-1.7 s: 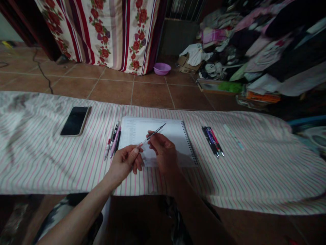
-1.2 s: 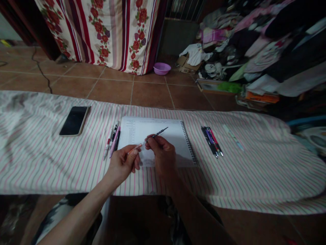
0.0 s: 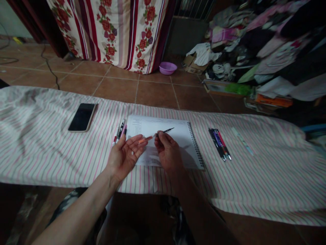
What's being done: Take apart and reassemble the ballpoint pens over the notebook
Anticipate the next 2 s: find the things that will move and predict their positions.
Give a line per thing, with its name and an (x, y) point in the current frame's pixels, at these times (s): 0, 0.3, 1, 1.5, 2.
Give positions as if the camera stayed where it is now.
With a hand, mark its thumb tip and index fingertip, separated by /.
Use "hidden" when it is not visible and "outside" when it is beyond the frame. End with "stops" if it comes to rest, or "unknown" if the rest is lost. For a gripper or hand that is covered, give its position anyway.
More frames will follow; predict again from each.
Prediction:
left hand: (127, 136)/(141, 137) (126, 135)/(140, 135) (148, 146)/(149, 136) (141, 141)/(146, 135) (123, 136)/(138, 130)
right hand: (159, 133)/(160, 133) (159, 133)/(159, 133) (162, 132)/(163, 133) (162, 132)/(163, 134) (166, 131)/(166, 133)

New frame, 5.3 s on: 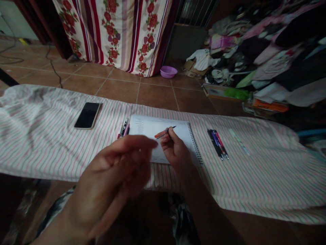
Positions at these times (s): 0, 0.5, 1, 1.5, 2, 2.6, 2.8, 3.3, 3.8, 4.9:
thin black pen refill: (170, 130) (162, 134) (158, 137) (166, 129) (170, 128) (168, 130) (169, 131) (168, 131) (164, 130) (167, 132)
orange pen barrel: (160, 134) (160, 134) (160, 134) (160, 134) (152, 138) (152, 140) (153, 140) (154, 141) (152, 139) (154, 141)
left hand: (132, 157)/(132, 145) (155, 145)/(152, 140) (156, 144)/(153, 140) (136, 143)/(140, 139) (140, 140)/(145, 139) (156, 142)/(154, 141) (159, 141)/(157, 140) (157, 141)/(156, 147) stops
right hand: (168, 128)/(169, 131) (163, 128)/(162, 133) (159, 130)/(157, 136) (164, 129)/(164, 130) (165, 130)/(163, 132) (160, 133)/(159, 134) (159, 133)/(159, 135) (159, 134)/(158, 136) (156, 134)/(156, 133) (157, 135)/(157, 139)

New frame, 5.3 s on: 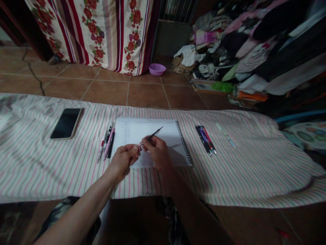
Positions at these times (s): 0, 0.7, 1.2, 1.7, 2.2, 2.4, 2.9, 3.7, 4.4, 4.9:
thin black pen refill: (153, 135) (152, 134) (153, 134) (153, 134) (155, 132) (156, 132) (152, 127) (144, 131) (142, 131) (140, 134)
orange pen barrel: (137, 148) (136, 147) (135, 147) (137, 148) (136, 146) (135, 145) (129, 147) (126, 145) (124, 143) (123, 141)
small silver pen tip: (140, 146) (139, 145) (140, 145) (140, 146) (140, 141) (141, 141) (150, 137) (149, 139) (147, 140) (150, 142)
left hand: (141, 146)/(139, 152) (142, 147)/(139, 152) (141, 147)/(141, 149) (141, 148)/(140, 152) (141, 145)/(139, 153) (140, 145)/(139, 151) (137, 148)/(135, 147) (135, 146)/(132, 145) (131, 144)/(129, 144) (129, 143)/(128, 145)

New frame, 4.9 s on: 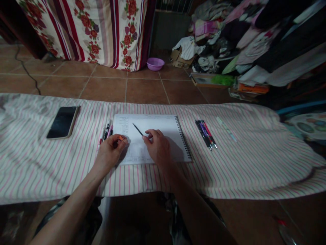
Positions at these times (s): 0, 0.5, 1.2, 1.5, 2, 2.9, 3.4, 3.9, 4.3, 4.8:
thin black pen refill: (139, 131) (133, 134) (123, 136) (122, 136) (122, 136) (123, 137) (121, 141) (122, 141) (123, 146) (125, 153)
orange pen barrel: (122, 139) (122, 138) (123, 142) (122, 142) (120, 142) (126, 142) (127, 143) (126, 142) (124, 139) (124, 142)
small silver pen tip: (149, 138) (144, 139) hidden hidden hidden (132, 139) (133, 139) (133, 141) (137, 137) (138, 136)
left hand: (128, 141)/(126, 142) (129, 139)/(128, 142) (124, 137)/(126, 140) (120, 138)/(124, 139) (122, 136)/(124, 139) (124, 138)/(128, 140) (127, 138)/(128, 142) (127, 137)/(127, 141) (131, 141)/(131, 141) (131, 145)/(130, 139)
right hand: (145, 137)/(146, 133) (141, 139)/(139, 138) (137, 140)/(136, 142) (131, 144)/(130, 145) (125, 149)/(120, 147) (134, 138)/(132, 138) (135, 139)/(134, 138) (133, 141)/(130, 140) (139, 138)/(138, 136) (140, 137)/(139, 134)

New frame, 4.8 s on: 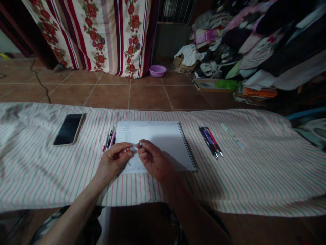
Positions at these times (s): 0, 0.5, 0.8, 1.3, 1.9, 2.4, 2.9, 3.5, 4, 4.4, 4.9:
left hand: (133, 153)/(133, 147) (131, 152)/(132, 146) (129, 150)/(130, 144) (129, 146)/(131, 138) (133, 147)/(134, 145) (133, 147)/(132, 145) (128, 145)/(129, 143) (128, 145)/(128, 143) (128, 145)/(128, 142) (130, 146)/(130, 144) (131, 147)/(132, 146)

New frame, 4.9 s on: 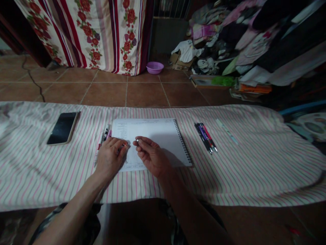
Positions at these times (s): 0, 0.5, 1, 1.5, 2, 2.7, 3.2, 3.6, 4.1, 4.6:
orange pen barrel: (124, 144) (125, 145) (123, 145) (122, 144) (116, 137) (115, 139) (115, 137) (117, 139) (122, 142) (127, 139)
left hand: (127, 144)/(128, 143) (126, 146)/(130, 141) (125, 146)/(127, 143) (124, 147)/(125, 142) (115, 138)/(115, 135) (114, 139)/(116, 134) (116, 138)/(114, 135) (118, 138)/(114, 136) (124, 143)/(122, 142) (124, 141)/(124, 136)

